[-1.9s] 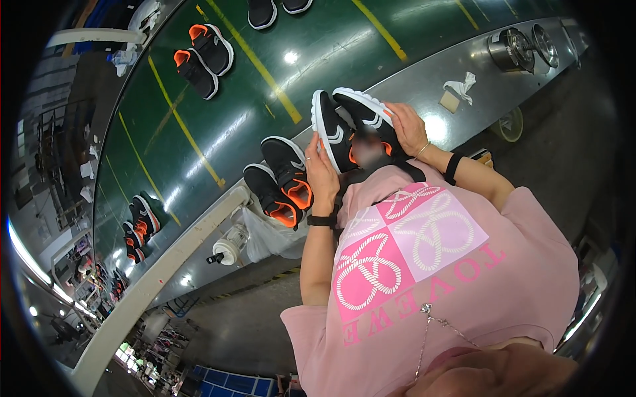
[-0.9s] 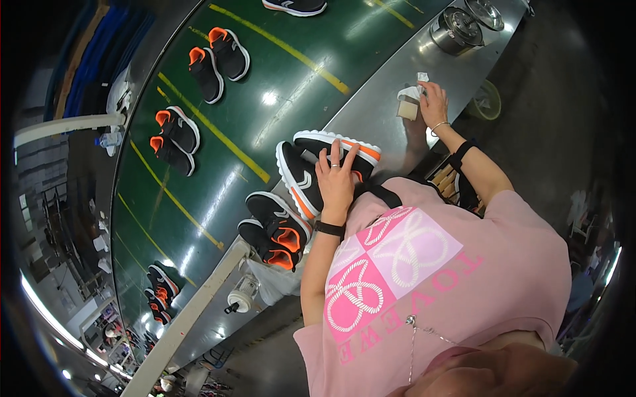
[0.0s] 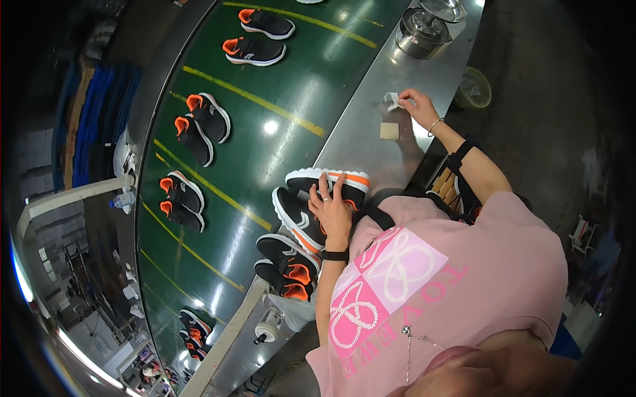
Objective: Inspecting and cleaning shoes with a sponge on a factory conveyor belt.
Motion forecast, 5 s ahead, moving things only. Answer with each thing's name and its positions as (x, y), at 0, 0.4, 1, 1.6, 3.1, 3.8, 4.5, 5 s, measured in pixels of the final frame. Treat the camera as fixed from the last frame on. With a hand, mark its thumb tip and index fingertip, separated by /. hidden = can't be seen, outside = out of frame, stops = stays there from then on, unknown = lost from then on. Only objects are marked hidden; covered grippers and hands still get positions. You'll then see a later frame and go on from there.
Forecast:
small white cloth: (394, 100) (405, 90) (431, 66) (474, 20) hidden hidden hidden hidden
light blue smartphone: (456, 26) (456, 26) (456, 26) (456, 26) hidden (505, 67) (488, 38) (460, 26)
right hand: (400, 100)/(400, 99) (409, 85)/(402, 86) (430, 56)/(436, 55) (472, 15)/(470, 10) unknown

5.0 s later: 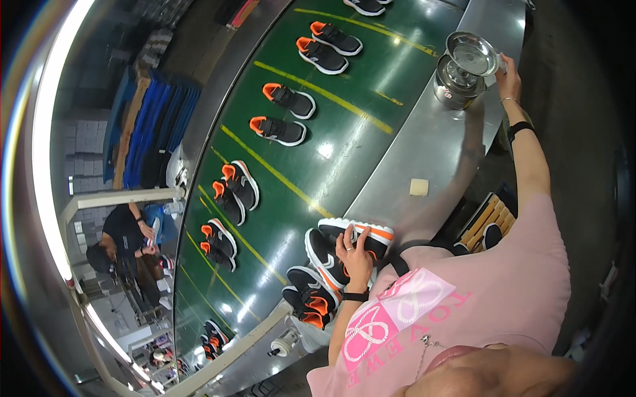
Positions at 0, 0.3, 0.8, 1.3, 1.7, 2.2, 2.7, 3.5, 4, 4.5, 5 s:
black sneaker with orange lining: (323, 258) (323, 258) (323, 258) (323, 258) (323, 258) (323, 258) (323, 258) (323, 258) (323, 258) (323, 251) (309, 250)
black sneaker with orange lining: (356, 237) (356, 233) (353, 239) (347, 239) (344, 239) (343, 239) (340, 240) (343, 244) (344, 241) (358, 228) (345, 215)
small white cloth: hidden hidden (483, 106) (349, 224) (347, 223) (354, 224) (334, 219) (394, 178) (422, 157) (423, 149) (423, 149)
light blue smartphone: (496, 68) (495, 48) (487, 6) (487, 6) (487, 6) (487, 6) hidden hidden hidden hidden hidden
left hand: (361, 250)/(367, 229) (364, 248)/(370, 227) (369, 250)/(377, 235) (373, 245)/(381, 230) (376, 244)/(382, 231) (379, 243)/(384, 229) (377, 243)/(382, 227) (379, 240)/(384, 226) (384, 229)/(383, 217) (351, 260)/(327, 246) (323, 251)/(300, 242)
right hand: (495, 61)/(503, 51) (499, 53)/(497, 42) (485, 93)/(487, 88) (359, 217)/(355, 214) (357, 216)/(354, 214) (362, 217)/(360, 215) (340, 213)/(341, 212) (334, 202)/(334, 200) (416, 137)/(416, 133) (394, 211)/(377, 192) (381, 191)/(363, 178)

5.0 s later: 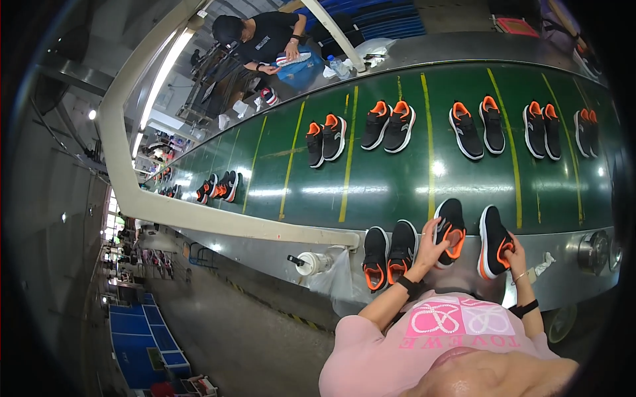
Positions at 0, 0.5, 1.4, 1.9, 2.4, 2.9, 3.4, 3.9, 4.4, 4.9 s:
black sneaker with orange lining: (448, 231) (452, 181) (435, 185) stops
black sneaker with orange lining: (493, 241) (479, 189) (462, 190) stops
black sneaker with orange lining: (315, 144) (315, 144) (315, 144) (314, 151) (315, 172) (440, 147) (469, 235) (474, 230) (497, 229) (491, 238)
black sneaker with orange lining: (334, 137) (334, 137) (334, 137) (336, 142) (333, 160) (470, 171) (446, 263) (454, 260) (457, 241) (456, 243)
left hand: (448, 242)/(442, 217) (448, 196)/(439, 187) (347, 143)/(330, 126) (342, 142)/(326, 130) (355, 145)/(336, 141) (459, 192)/(464, 168) (449, 291)/(455, 287) (456, 283)/(443, 250) (444, 269)/(441, 238) (445, 263)/(454, 253)
right hand: (507, 253)/(508, 232) (487, 215)/(488, 207) (464, 261)/(468, 271) (468, 267)/(471, 275) (465, 259)/(470, 267) (483, 234)/(479, 242) (479, 256)/(483, 239) (481, 249)/(482, 225) (506, 243)/(494, 241) (459, 256)/(446, 256)

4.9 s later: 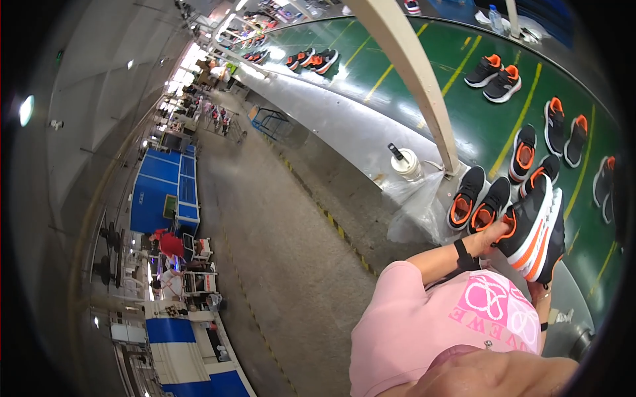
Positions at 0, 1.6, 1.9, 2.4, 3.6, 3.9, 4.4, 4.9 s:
black sneaker with orange lining: (549, 241) (555, 233) (558, 234) (558, 234) (535, 240) (555, 154) (476, 96) (468, 103)
black sneaker with orange lining: (525, 222) (525, 207) (529, 206) (533, 209) (522, 219) (533, 161) (451, 87) (449, 104)
left hand: (518, 228)/(526, 226) (504, 218)/(509, 189) (507, 226)/(514, 197) (506, 227)/(517, 201) (502, 263)/(511, 250) (531, 180)/(528, 163) (469, 113)/(458, 102) (476, 135)/(473, 120)
right hand: (522, 235)/(512, 228) (540, 252)/(557, 234) (540, 258)/(561, 242) (540, 259)/(560, 246) (530, 263)/(525, 264) (533, 261)/(523, 265) stops

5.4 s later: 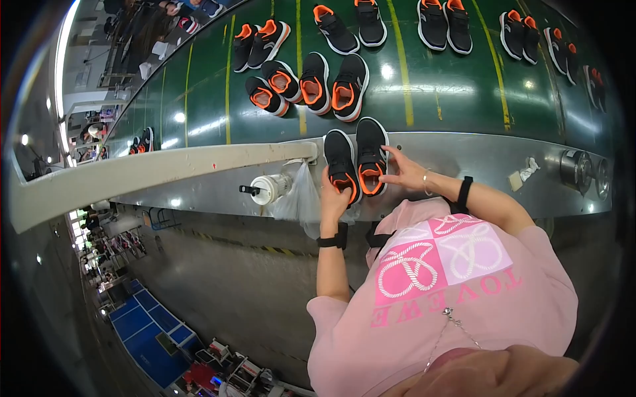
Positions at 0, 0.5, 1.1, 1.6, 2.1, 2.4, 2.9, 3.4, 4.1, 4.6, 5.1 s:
black sneaker with orange lining: (341, 167) (364, 162) (385, 151) (385, 150) (389, 142) (402, 141) (413, 153) (413, 153) (412, 153) (412, 153) (453, 162)
black sneaker with orange lining: (372, 156) (406, 150) (435, 136) (450, 127) (467, 126) (458, 129) (455, 139) (458, 141) (475, 141) (496, 129) (496, 129)
small white cloth: (529, 169) (529, 169) (529, 169) (529, 169) (529, 169) (529, 169) (529, 169) (529, 169) (529, 169) (530, 168) (504, 140)
white paper scrap: hidden (341, 151) (341, 151) (341, 151) (341, 151) (341, 151) (341, 151) (330, 171) (365, 167) stops
left hand: (343, 188)/(326, 166) (359, 180)/(356, 165) (375, 179)/(383, 163) (382, 180)/(375, 158) (393, 174)/(379, 150) (406, 175)/(402, 148) (380, 161)/(372, 146) (356, 176)/(346, 166) (401, 146)/(396, 140) (394, 145)/(393, 142) (442, 148)/(433, 142)
right hand: (381, 180)/(383, 145) (417, 153)/(406, 144) (445, 154)/(427, 146) (453, 152)/(451, 115) (458, 156)/(462, 131) (457, 160)/(453, 137) (454, 167)/(451, 140) (457, 162)/(455, 134) (457, 162)/(462, 135) (531, 166)/(536, 161) (504, 142)/(503, 137)

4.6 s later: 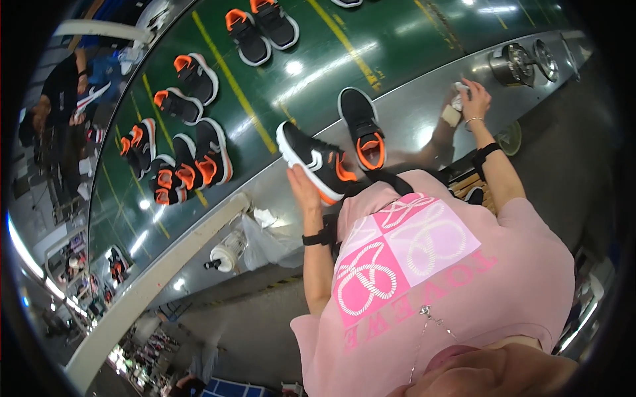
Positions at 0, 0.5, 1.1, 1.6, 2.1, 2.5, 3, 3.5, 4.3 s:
black sneaker with orange lining: (316, 162) (355, 154) (365, 157) (370, 153) (370, 152) (373, 150) (373, 149) (353, 141) (320, 113)
black sneaker with orange lining: (363, 128) (363, 128) (363, 128) (363, 128) (363, 128) (363, 128) (363, 128) (363, 128) (334, 87)
small white cloth: (459, 95) (404, 92) (366, 156) (375, 135) (373, 150) (375, 144) (375, 142) (409, 107) (415, 105)
left hand: (293, 165)/(296, 159) (332, 148)/(327, 141) (348, 144)/(336, 132) (352, 141)/(339, 131) (354, 139)/(341, 130) (354, 136)/(343, 128) (356, 136)/(344, 127) (331, 140)/(334, 130) (331, 142)/(304, 119)
right hand: (461, 90)/(464, 82) (409, 90)/(406, 85) (376, 155)/(370, 150) (384, 140)/(376, 138) (385, 150)/(379, 149) (387, 143)/(379, 142) (386, 140)/(379, 139) (413, 110)/(406, 94) (374, 108)/(362, 77)

